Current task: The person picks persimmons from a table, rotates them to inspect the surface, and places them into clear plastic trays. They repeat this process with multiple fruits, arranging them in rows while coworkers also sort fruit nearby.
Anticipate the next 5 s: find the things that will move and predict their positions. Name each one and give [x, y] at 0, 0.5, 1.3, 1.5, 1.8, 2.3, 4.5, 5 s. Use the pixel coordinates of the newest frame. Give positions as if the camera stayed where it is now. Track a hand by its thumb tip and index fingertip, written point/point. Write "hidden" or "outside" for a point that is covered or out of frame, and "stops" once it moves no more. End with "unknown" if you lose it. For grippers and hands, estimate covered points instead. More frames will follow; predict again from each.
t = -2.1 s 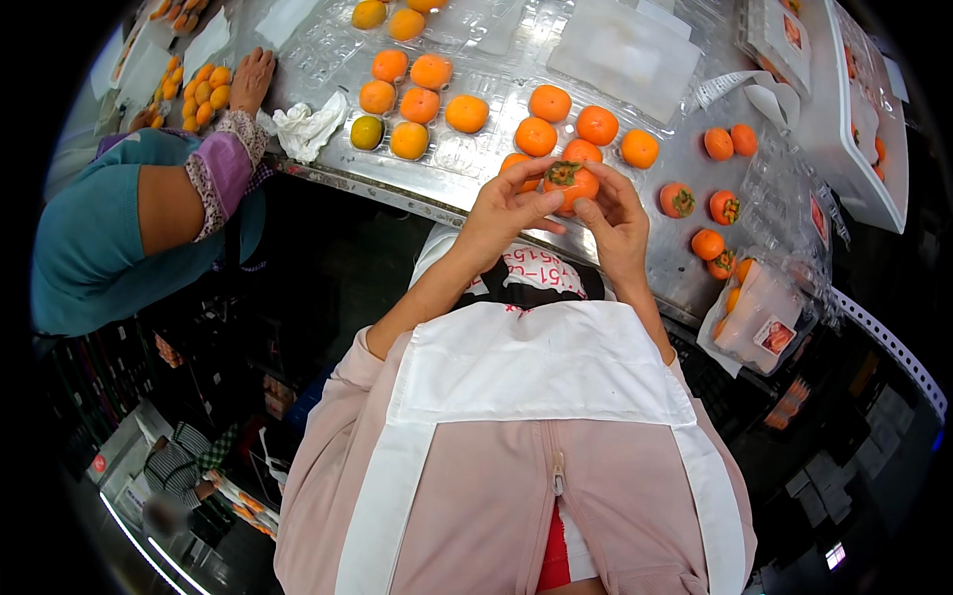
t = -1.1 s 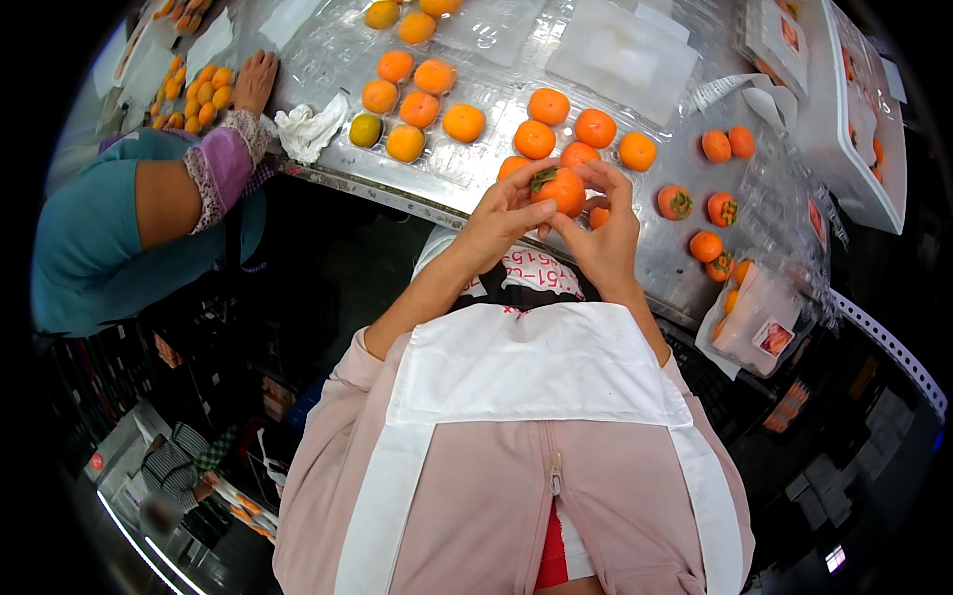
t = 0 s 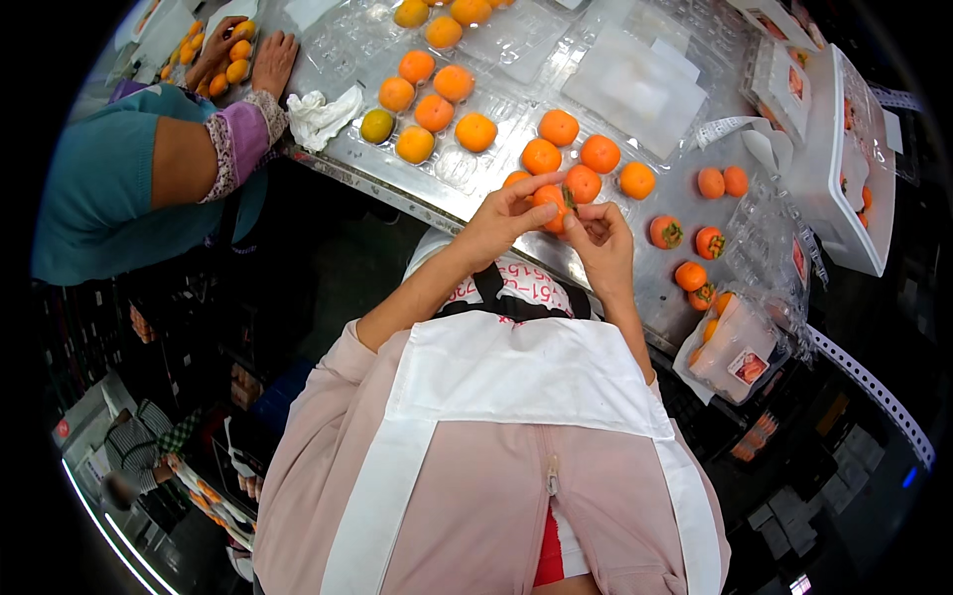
orange persimmon with green calyx: [552, 205] [576, 193] [938, 274] hidden hidden hidden hidden hidden
left hand: [553, 209]/[562, 178] [574, 185]/[582, 169] [535, 177]/[542, 170] [531, 171]/[537, 165] [511, 162]/[513, 156] [480, 165]/[487, 158] [495, 178]/[500, 169] [566, 179]/[576, 159]
right hand: [567, 219]/[577, 215] [585, 221]/[598, 196] unknown

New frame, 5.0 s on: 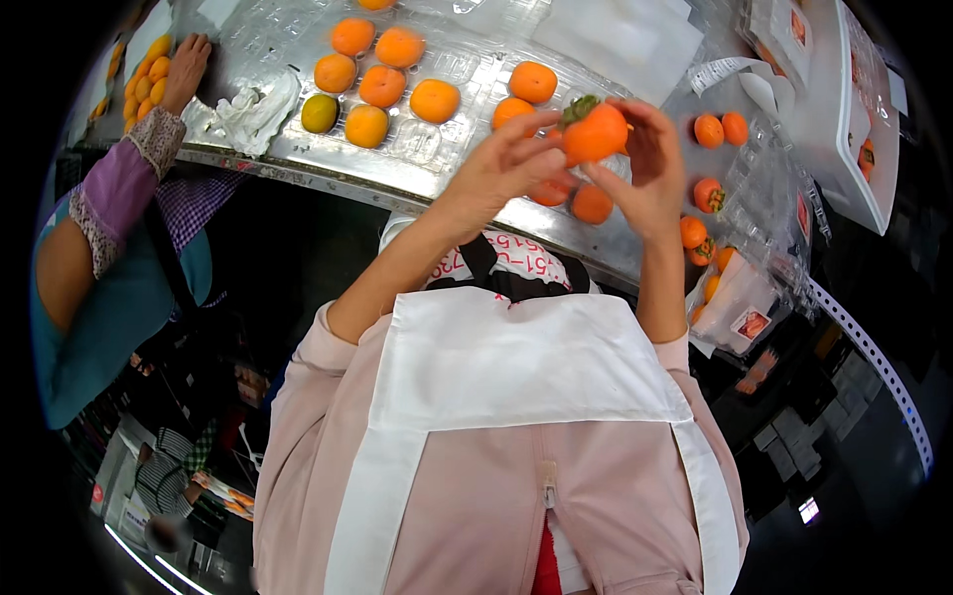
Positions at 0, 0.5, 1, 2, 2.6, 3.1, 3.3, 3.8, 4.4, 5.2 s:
red-orange persimmon: [594, 131] [581, 160] [567, 153] [587, 105] stops
left hand: [553, 153]/[560, 122] [572, 171]/[578, 137] [546, 137]/[575, 160] [491, 142]/[506, 142] [529, 154]/[532, 131] [568, 159]/[585, 110] [566, 161]/[583, 112] [549, 145]/[565, 117] [497, 145]/[503, 122] [445, 150]/[444, 134]
right hand: [584, 161]/[619, 102] [598, 172]/[601, 133] [555, 186]/[590, 127] [588, 127]/[600, 91] [584, 129]/[595, 93] [592, 135]/[607, 104] [589, 136]/[601, 109] [587, 128]/[595, 107] [532, 148]/[548, 114] [444, 173]/[444, 137]

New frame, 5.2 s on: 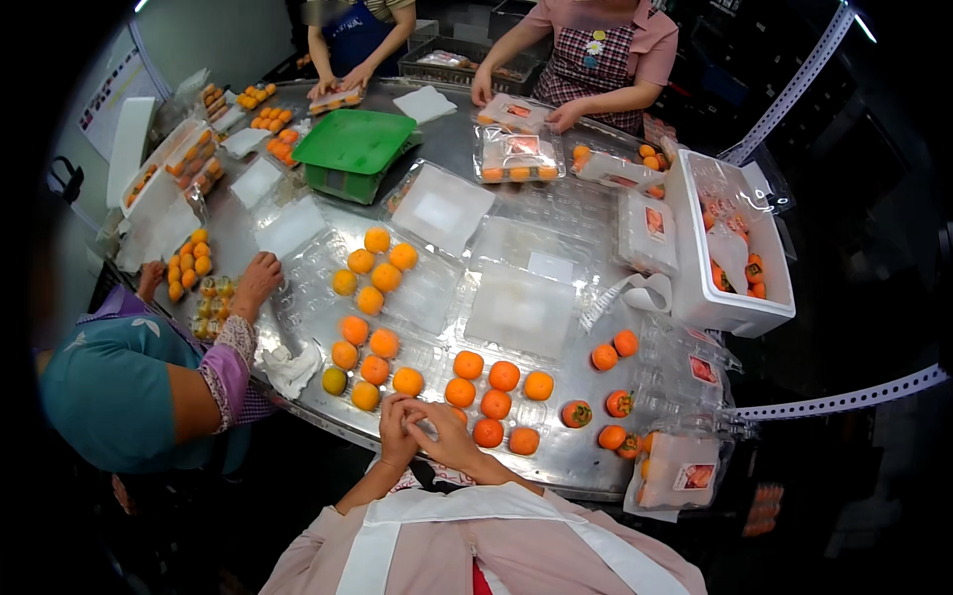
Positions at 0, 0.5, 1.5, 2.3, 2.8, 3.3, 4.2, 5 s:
oval orange persimmon: [603, 357] [603, 357] [603, 357] [615, 340] [538, 348] [515, 350] [510, 330] [503, 325]
left hand: [416, 415]/[414, 404] [407, 408]/[404, 396] [421, 400]/[423, 391] [454, 391]/[461, 381] [507, 325]/[532, 334] [509, 321]/[536, 336] [508, 359]/[512, 305] [507, 350]/[502, 300]
right hand: [413, 428]/[411, 405] [573, 385]/[580, 377] [570, 410]/[589, 382] [624, 344]/[613, 339] [531, 366]/[562, 326] [566, 301]/[537, 269] [513, 345]/[527, 302] [503, 360]/[523, 319]

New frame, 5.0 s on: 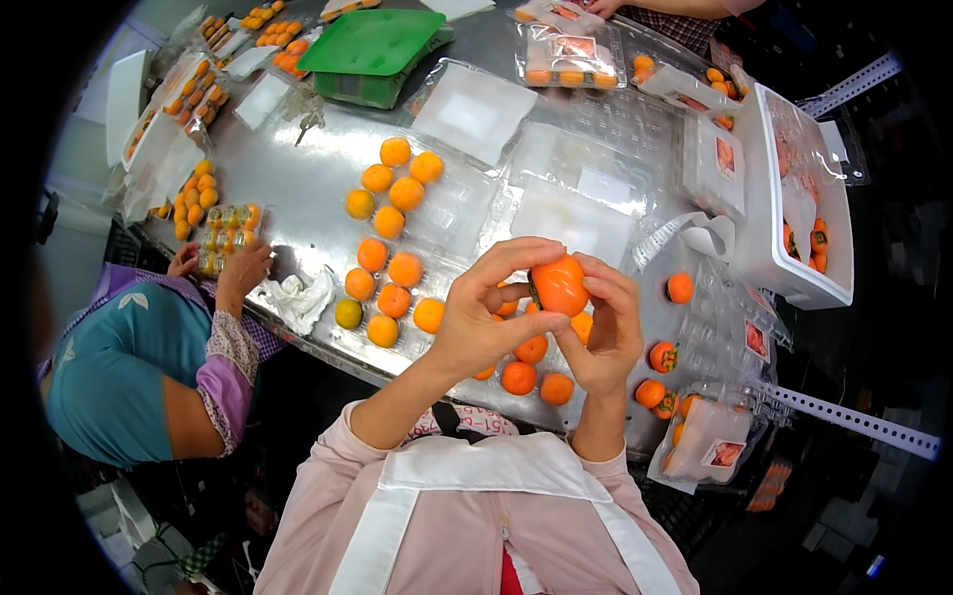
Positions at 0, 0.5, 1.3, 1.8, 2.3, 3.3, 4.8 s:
oval orange persimmon: [558, 286] [549, 287] [551, 291] [546, 293] [552, 298] [652, 302] [559, 289]
left hand: [560, 318]/[560, 253] [542, 313]/[552, 260] [542, 312]/[543, 251] [535, 315]/[535, 254] [530, 305]/[523, 266] [413, 356]/[414, 344] [378, 282]/[366, 259]
right hand: [552, 322]/[583, 278] [563, 284]/[559, 251] [539, 312]/[577, 259] [546, 308]/[567, 256] [524, 328]/[551, 275] [643, 309]/[668, 287] [427, 304]/[423, 285]

